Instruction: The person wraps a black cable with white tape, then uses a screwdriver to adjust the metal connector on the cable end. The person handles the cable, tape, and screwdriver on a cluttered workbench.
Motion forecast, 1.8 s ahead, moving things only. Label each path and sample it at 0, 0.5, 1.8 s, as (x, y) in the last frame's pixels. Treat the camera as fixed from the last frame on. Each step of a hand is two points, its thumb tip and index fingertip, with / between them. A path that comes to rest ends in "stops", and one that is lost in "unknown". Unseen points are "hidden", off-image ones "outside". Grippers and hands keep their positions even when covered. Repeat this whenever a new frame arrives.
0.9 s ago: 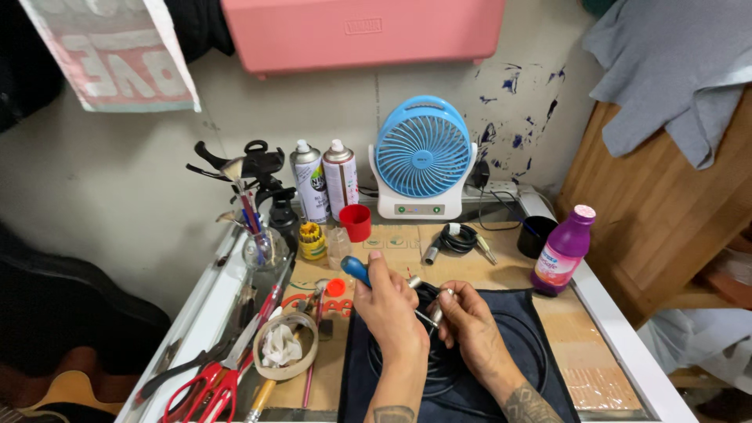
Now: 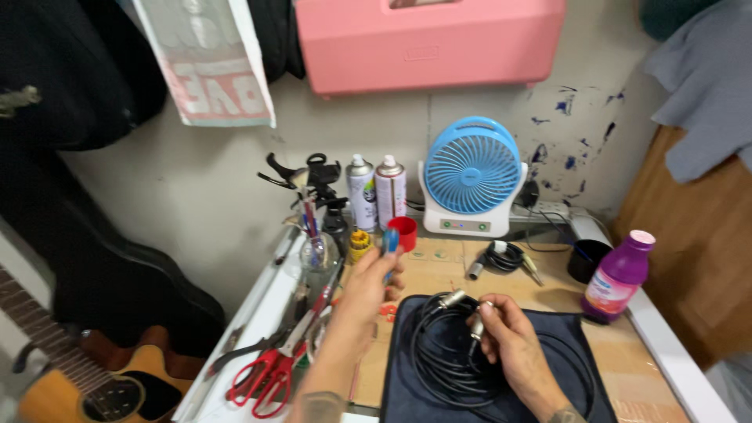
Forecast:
blue-handled screwdriver: (390, 250) (310, 289) hidden
large coiled black cable with metal connectors: (456, 350) (451, 348) (467, 361)
left hand: (392, 254)/(402, 252) (314, 301)/(304, 288) (476, 310)/(477, 304)
right hand: (487, 306)/(479, 305) (483, 307)/(475, 304) (506, 301)/(484, 294)

